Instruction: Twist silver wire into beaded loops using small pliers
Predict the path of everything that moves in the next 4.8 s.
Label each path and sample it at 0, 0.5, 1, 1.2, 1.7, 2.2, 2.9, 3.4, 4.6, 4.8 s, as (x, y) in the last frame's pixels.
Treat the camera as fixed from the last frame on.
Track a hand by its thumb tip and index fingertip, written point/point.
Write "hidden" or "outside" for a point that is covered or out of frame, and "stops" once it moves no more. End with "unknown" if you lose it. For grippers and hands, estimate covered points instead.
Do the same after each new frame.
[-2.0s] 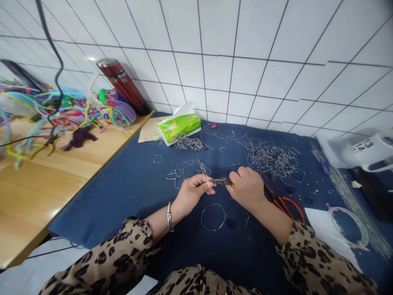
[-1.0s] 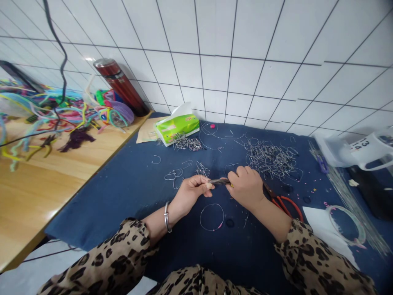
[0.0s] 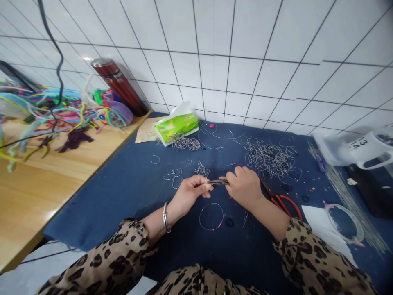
silver wire loop with pink beads: (207, 176) (207, 176) (206, 177) (206, 177) (207, 177) (207, 177) (207, 177) (209, 171) (208, 191) (207, 189)
left hand: (211, 185)/(211, 187) (212, 184)/(212, 187) (211, 184)/(210, 185) (211, 184)/(210, 185) (210, 185)/(210, 185) (210, 185)/(210, 186) (211, 186)/(212, 186) (210, 184)/(212, 179) (203, 182)/(202, 182) (202, 180)/(202, 178)
right hand: (225, 178)/(232, 181) (226, 179)/(233, 180) (226, 178)/(233, 181) (225, 178)/(232, 181) (226, 178)/(232, 181) (226, 178)/(232, 181) (226, 178)/(233, 181) (225, 182)/(231, 185) (218, 190)/(228, 196) (217, 190)/(228, 195)

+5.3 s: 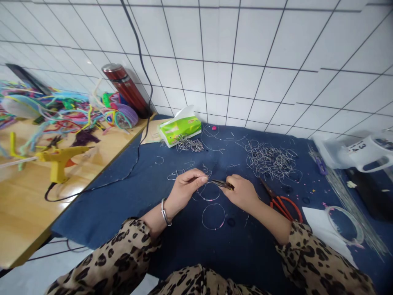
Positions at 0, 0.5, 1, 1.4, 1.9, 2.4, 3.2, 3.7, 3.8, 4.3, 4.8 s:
small pliers: (225, 185) (228, 184) (230, 182) (231, 180) (236, 176) (235, 176) (231, 181) (228, 181) stops
silver wire loop with pink beads: (209, 188) (210, 184) (212, 189) (216, 199) (222, 193) (221, 184) (219, 179) (213, 172) (213, 172) (217, 175) (217, 176)
left hand: (207, 178)/(207, 180) (206, 177)/(207, 177) (206, 176)/(207, 175) (211, 185)/(213, 183) (210, 182)/(211, 176) (228, 204)/(226, 194) (220, 193)/(221, 200) (212, 185)/(215, 192) (212, 185)/(217, 189) (212, 185)/(218, 186) (213, 185)/(218, 189)
right hand: (222, 186)/(230, 189) (223, 185)/(226, 187) (223, 185)/(230, 191) (223, 185)/(223, 188) (226, 182)/(226, 186) (225, 183)/(225, 184) (223, 185)/(221, 186) (230, 182)/(232, 183) stops

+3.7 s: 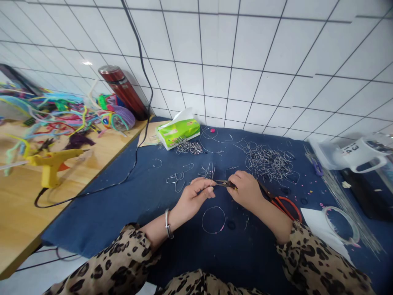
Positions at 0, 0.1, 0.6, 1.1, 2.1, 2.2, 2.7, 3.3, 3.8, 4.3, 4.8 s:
left hand: (213, 188)/(216, 195) (212, 188)/(217, 192) (213, 188)/(218, 188) (213, 188)/(218, 192) (211, 184)/(214, 187) (211, 184)/(214, 187) (212, 183)/(216, 186) (210, 184)/(215, 186) (212, 186)/(214, 194) (212, 186)/(216, 189) (212, 186)/(217, 189)

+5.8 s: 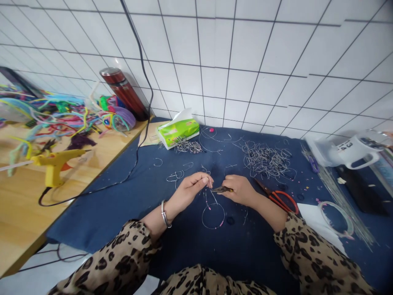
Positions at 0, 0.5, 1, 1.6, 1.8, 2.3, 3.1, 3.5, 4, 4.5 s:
small pliers: (223, 189) (226, 182) (224, 184) (225, 184) (225, 183) (225, 182) (225, 184) (227, 184) stops
silver wire loop with pink beads: (211, 195) (206, 187) (208, 184) (208, 183) (209, 183) (210, 181) (214, 193) (218, 193) (218, 197) (220, 198)
left hand: (209, 179)/(213, 184) (202, 176)/(205, 175) (203, 178)/(206, 176) (206, 180)/(209, 177) (209, 183)/(210, 177) (208, 179)/(209, 177) (215, 186)/(215, 188) (213, 186)/(213, 188) (216, 189)/(216, 189) (215, 189)/(216, 191)

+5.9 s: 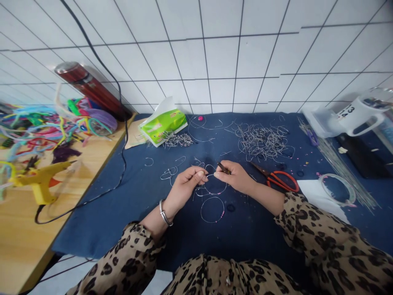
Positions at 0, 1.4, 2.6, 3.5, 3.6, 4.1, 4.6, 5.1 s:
small pliers: (225, 169) (222, 169) (212, 183) (209, 170) (214, 167) (217, 167) (215, 163) (215, 162)
silver wire loop with pink beads: (214, 182) (211, 181) (184, 160) (177, 158) (179, 158) (180, 157) (182, 158) (185, 161)
left hand: (204, 173)/(207, 174) (203, 174)/(204, 178) (171, 156)/(175, 157) (162, 155)/(168, 157) (164, 155)/(169, 158) (167, 156)/(171, 158) (168, 156)/(173, 158) (172, 158)/(178, 160)
right hand: (216, 174)/(221, 177) (215, 173)/(220, 177) (218, 182)/(219, 180) (217, 169)/(219, 168) (221, 167)/(224, 166) (223, 168)/(226, 166) (219, 166)/(224, 163) (218, 163)/(224, 162)

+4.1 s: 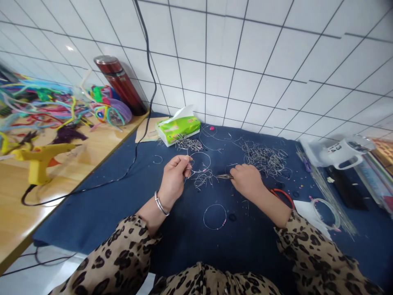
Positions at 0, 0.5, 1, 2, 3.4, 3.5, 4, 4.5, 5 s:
small pliers: (227, 176) (223, 172) (225, 171) (235, 178) (240, 187) (240, 188) (238, 186) (236, 174) (238, 180)
silver wire loop with pink beads: (200, 161) (201, 163) (204, 166) (203, 165) (209, 173) (210, 173) (213, 179) (212, 187) (213, 187)
small bent silver wire piece: hidden hidden hidden (217, 181) (224, 187) (224, 187) (225, 188) (225, 180) (223, 179)
left hand: (189, 159)/(191, 161) (190, 159)/(192, 161) (194, 162)/(197, 164) (192, 161)/(194, 162) (203, 167)/(204, 170) (203, 168)/(204, 170) (207, 172)/(207, 176) (209, 180)/(210, 184) (209, 181)/(209, 186)
right hand: (232, 178)/(235, 177) (227, 176)/(231, 174) (228, 173)/(232, 173) (238, 181)/(243, 181) (242, 190)/(249, 189) (242, 191)/(248, 189) (242, 190)/(247, 188) (243, 172)/(244, 174) (238, 188)/(250, 194)

